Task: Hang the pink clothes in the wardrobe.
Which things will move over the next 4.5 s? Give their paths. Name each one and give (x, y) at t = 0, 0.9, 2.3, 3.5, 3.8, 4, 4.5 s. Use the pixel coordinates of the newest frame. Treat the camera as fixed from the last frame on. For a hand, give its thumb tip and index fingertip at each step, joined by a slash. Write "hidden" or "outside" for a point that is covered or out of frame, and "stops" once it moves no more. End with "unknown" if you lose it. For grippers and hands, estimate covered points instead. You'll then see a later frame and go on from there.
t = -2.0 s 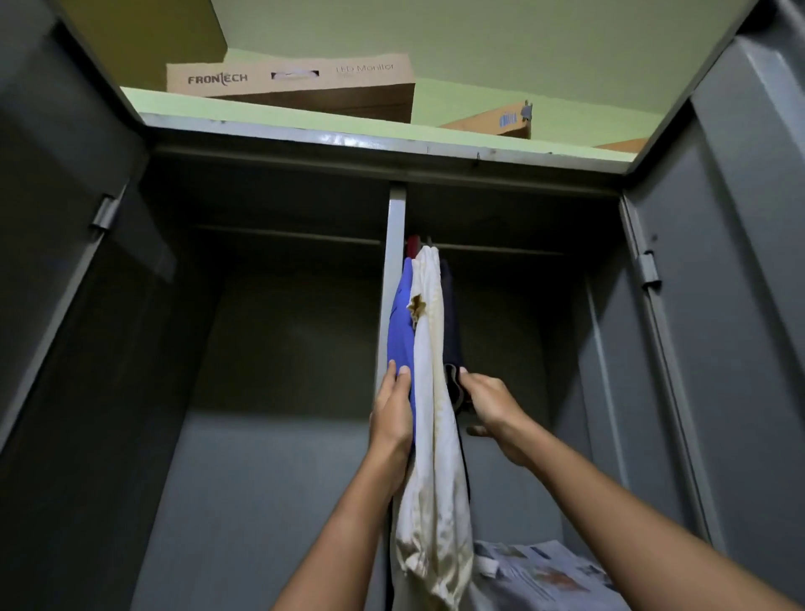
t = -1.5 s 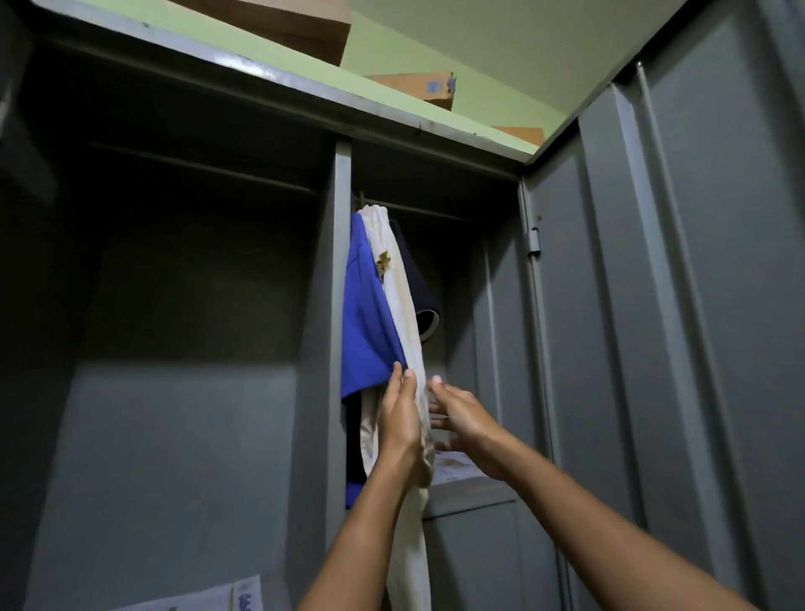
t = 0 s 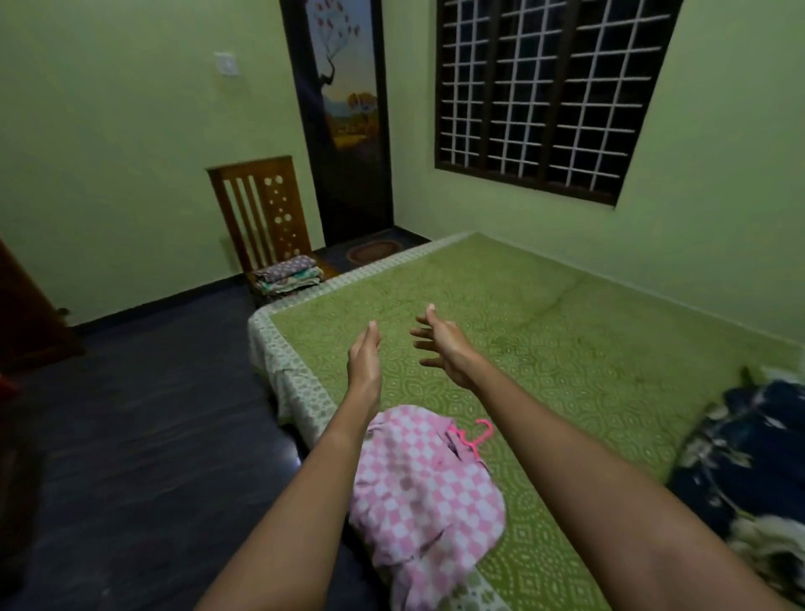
pink checkered sweater on pink hanger: (425, 494) (425, 494) (411, 477) outside outside outside outside
left hand: (375, 323)/(376, 324) (443, 391)/(450, 395) (453, 435)/(458, 440) outside outside unknown
right hand: (428, 305)/(412, 318) (491, 409)/(482, 413) (459, 454)/(458, 450) outside/(53, 600) outside unknown

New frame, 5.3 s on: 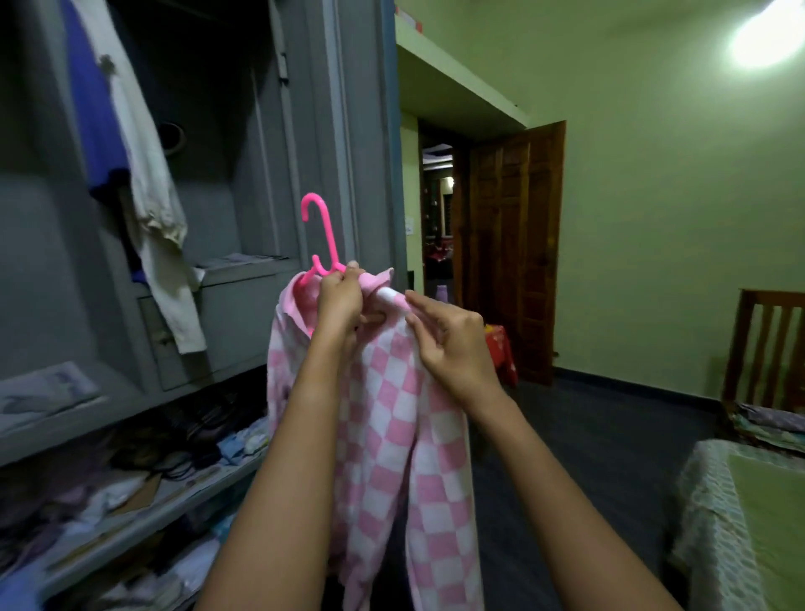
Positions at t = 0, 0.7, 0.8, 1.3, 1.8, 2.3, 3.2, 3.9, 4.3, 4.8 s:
pink checkered sweater on pink hanger: (387, 422) (266, 206) (259, 194) (214, 155) (195, 139) (189, 145) (180, 169) (180, 169) (180, 169) hidden
left hand: (357, 260)/(363, 269) (202, 99)/(213, 105) (183, 82)/(194, 86) (108, 49)/(79, 22) (73, 27)/outside (71, 27)/outside (102, 81)/(99, 83) (195, 199)/(190, 196) (304, 240)/(297, 236) (541, 268)/(544, 268)
right hand: (406, 310)/(401, 284) (280, 98)/(268, 94) (267, 83)/(258, 79) (205, 45)/(201, 40) (167, 31)/(161, 30) (140, 8)/(138, 6) (134, 72)/(128, 79) (219, 192)/(212, 198) (323, 237)/(316, 241) (571, 259)/(558, 265)

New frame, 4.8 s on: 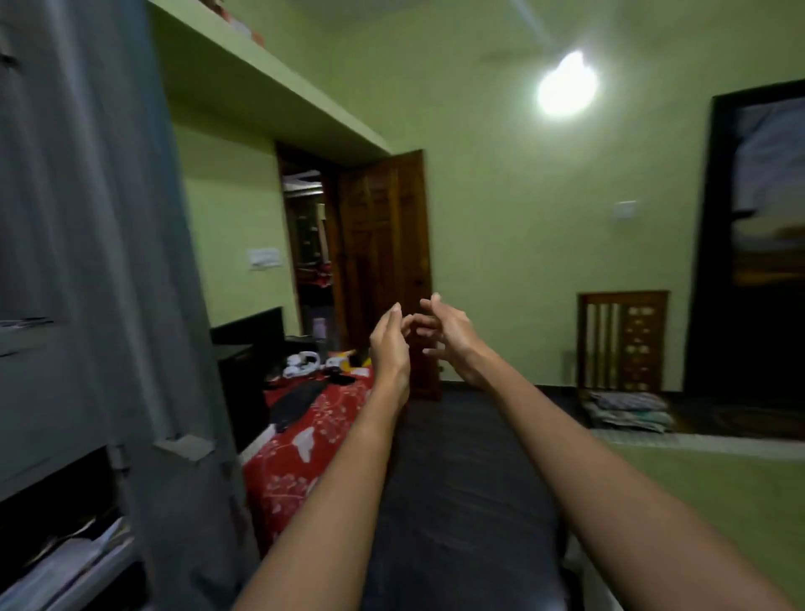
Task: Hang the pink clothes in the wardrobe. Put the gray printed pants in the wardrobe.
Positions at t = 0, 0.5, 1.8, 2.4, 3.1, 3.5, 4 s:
left hand: (405, 311)/(410, 309) (555, 342)/(559, 343) (566, 318)/(569, 322) (596, 341)/(601, 347) (623, 385)/(625, 390) (630, 395)/(629, 404) (631, 390)/(636, 397)
right hand: (438, 297)/(426, 302) (591, 331)/(586, 340) (592, 320)/(589, 326) (623, 354)/(624, 362) (634, 396)/(644, 407) (635, 401)/(643, 417) (635, 396)/(638, 408)

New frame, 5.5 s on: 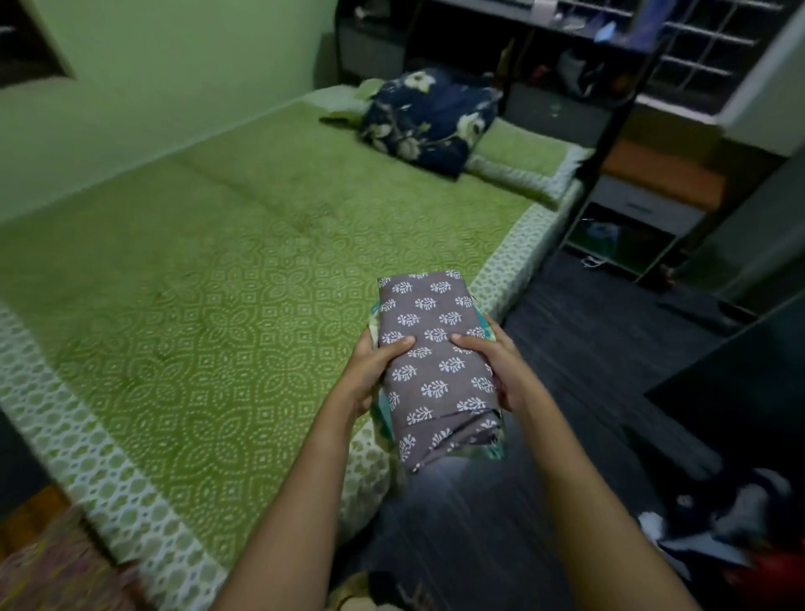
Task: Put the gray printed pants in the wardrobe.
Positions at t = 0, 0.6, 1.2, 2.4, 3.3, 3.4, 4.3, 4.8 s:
folded gray printed pants stack: (435, 365) (578, 213) (737, 145) outside outside outside outside outside
left hand: (415, 343)/(403, 324) (580, 176)/(572, 165) (752, 104)/(750, 99) outside outside outside outside outside
right hand: (450, 342)/(457, 318) (606, 183)/(605, 183) (775, 112)/(777, 115) outside outside outside outside outside

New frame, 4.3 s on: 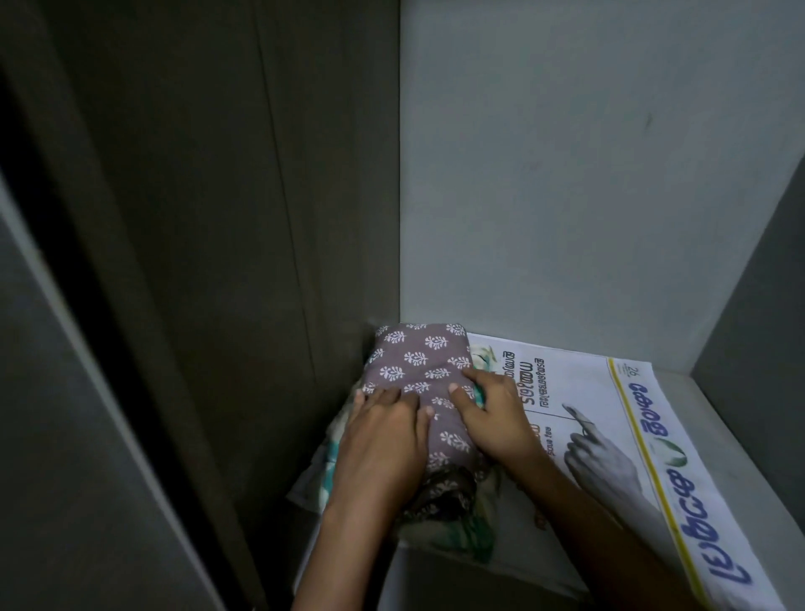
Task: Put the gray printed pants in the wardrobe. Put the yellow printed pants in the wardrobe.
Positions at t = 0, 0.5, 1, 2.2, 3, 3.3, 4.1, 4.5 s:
folded gray printed pants stack: (425, 406) (402, 403) (403, 410) hidden hidden hidden hidden hidden
left hand: (435, 395)/(427, 383) (437, 403)/(437, 381) (432, 431)/(425, 399) unknown
right hand: (450, 382)/(461, 361) (443, 421)/(458, 400) (433, 423)/(420, 400) unknown

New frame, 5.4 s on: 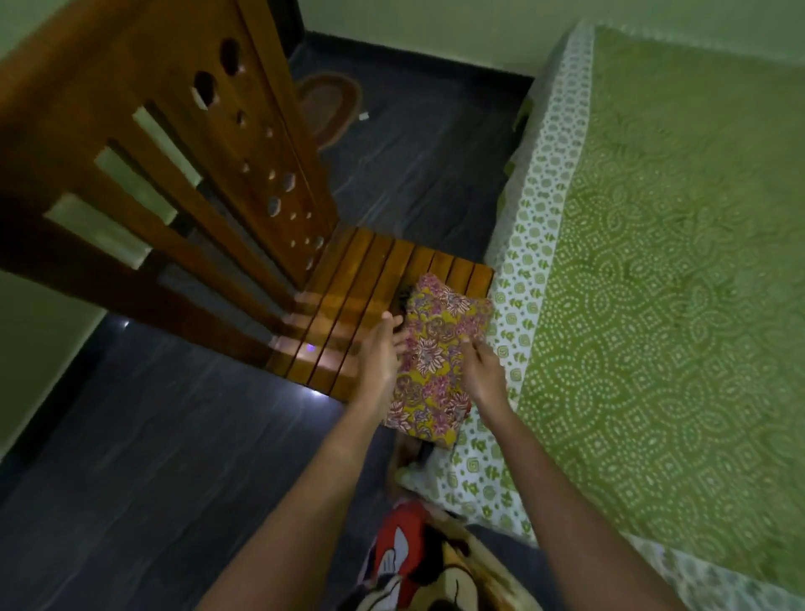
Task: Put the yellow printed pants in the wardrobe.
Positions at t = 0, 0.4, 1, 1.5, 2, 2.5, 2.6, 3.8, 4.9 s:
folded yellow floral pants: (436, 359) (436, 352) (435, 361) (432, 364) (435, 365) (418, 404) (419, 428) hidden hidden
left hand: (389, 314)/(404, 319) (413, 328)/(407, 331) (417, 342)/(407, 347) (432, 338)/(431, 345) (427, 358)/(435, 350) (413, 348)/(422, 351) (416, 355)/(428, 363) unknown
right hand: (462, 334)/(452, 347) (452, 348)/(484, 338) (446, 342)/(470, 352) (455, 331)/(449, 342) (469, 329)/(456, 329) (456, 373)/(446, 366) (469, 403)/(455, 391) unknown

